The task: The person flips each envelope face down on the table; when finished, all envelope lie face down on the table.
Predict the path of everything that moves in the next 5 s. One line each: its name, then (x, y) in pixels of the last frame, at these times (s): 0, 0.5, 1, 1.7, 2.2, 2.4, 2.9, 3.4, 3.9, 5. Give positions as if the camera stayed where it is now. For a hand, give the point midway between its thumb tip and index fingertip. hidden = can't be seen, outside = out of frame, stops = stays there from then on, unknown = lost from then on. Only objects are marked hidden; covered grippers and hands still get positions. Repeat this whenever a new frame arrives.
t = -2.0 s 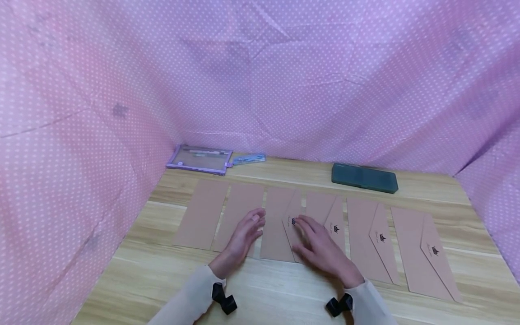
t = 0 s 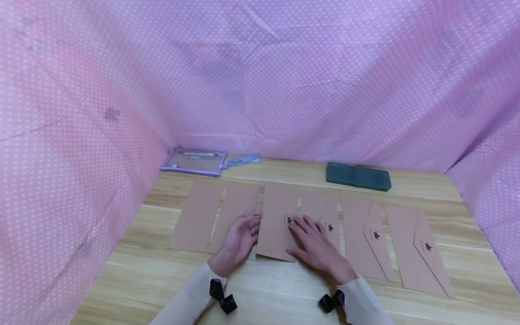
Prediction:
brown paper envelope: (278, 222) (277, 219) (274, 217) (279, 218) (284, 218) (287, 220) (291, 221) (293, 222) (294, 222) (284, 222)
left hand: (255, 216) (255, 214) (255, 213) (260, 212) (268, 216) (269, 218) (269, 220) (268, 221) (269, 224) (266, 233)
right hand: (286, 239) (279, 237) (274, 228) (279, 218) (287, 213) (290, 212) (293, 214) (298, 216) (301, 215) (292, 223)

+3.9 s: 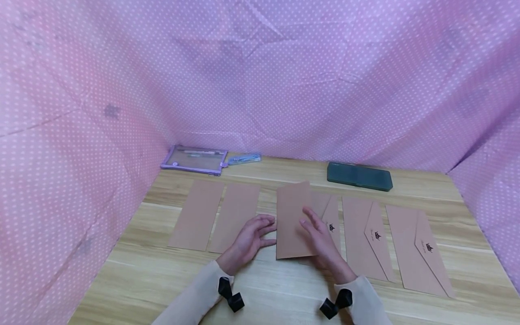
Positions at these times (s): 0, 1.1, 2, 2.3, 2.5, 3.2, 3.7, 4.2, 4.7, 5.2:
brown paper envelope: (295, 221) (285, 222) (277, 222) stops
left hand: (270, 223) (267, 232) (259, 233) (258, 233) (257, 233) (251, 228) (249, 230) (248, 227) (256, 219) (275, 217)
right hand: (302, 215) (293, 223) (293, 233) (294, 234) (295, 233) (297, 233) (297, 234) (300, 236) (317, 229) (328, 226)

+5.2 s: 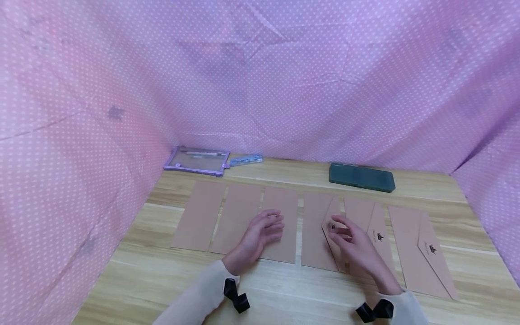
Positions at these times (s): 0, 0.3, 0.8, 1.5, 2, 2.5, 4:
left hand: (276, 218) (285, 220) (293, 222) (298, 221) (300, 220) (294, 218) (303, 222)
right hand: (330, 227) (337, 226) (339, 230) (332, 242) (333, 243) (333, 243) (328, 241)

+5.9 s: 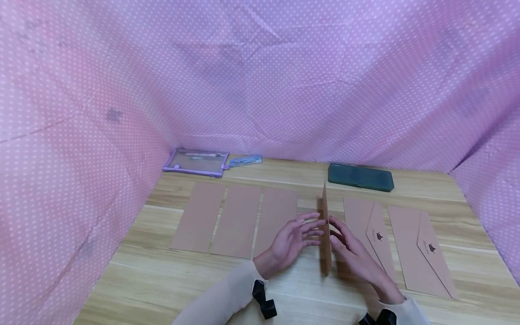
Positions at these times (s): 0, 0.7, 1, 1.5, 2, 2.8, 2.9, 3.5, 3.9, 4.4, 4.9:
brown paper envelope: (326, 228) (329, 230) (332, 231) (335, 232) (338, 233) (339, 233) (339, 233) (335, 232) (333, 229) (330, 229) (329, 230)
left hand: (311, 219) (313, 222) (313, 224) (312, 227) (312, 229) (311, 229) (311, 230) (312, 231) (314, 235) (311, 235) (310, 236)
right hand: (329, 229) (334, 226) (340, 225) (342, 226) (350, 225) (354, 226) (352, 227) (352, 232) (350, 231) (348, 234) (345, 235)

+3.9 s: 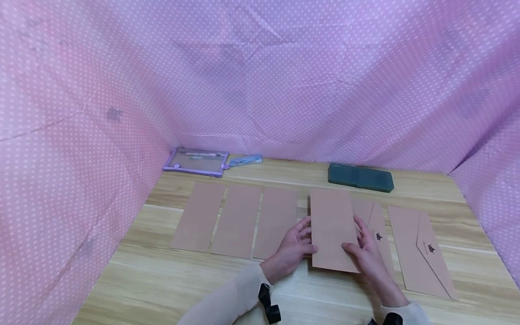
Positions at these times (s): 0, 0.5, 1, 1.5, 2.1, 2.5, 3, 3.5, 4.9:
brown paper envelope: (333, 229) (330, 229) (329, 230) (326, 229) (324, 229) stops
left hand: (314, 235) (310, 235) (309, 236) (307, 234) (303, 232) (300, 236) (297, 238) (295, 239) (327, 235)
right hand: (349, 231) (347, 235) (345, 235) (342, 234) (347, 236) (350, 239) (352, 240) (352, 242) (384, 235)

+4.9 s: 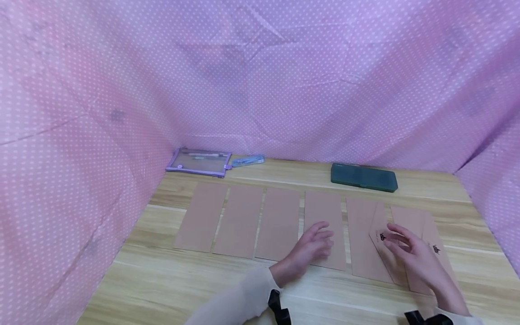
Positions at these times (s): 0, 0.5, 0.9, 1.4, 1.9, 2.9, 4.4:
left hand: (330, 235) (348, 239) (357, 238) (361, 238) (362, 238) (360, 233) (357, 228)
right hand: (388, 235) (395, 234) (391, 240) (390, 243) (390, 246) (390, 246) (383, 237)

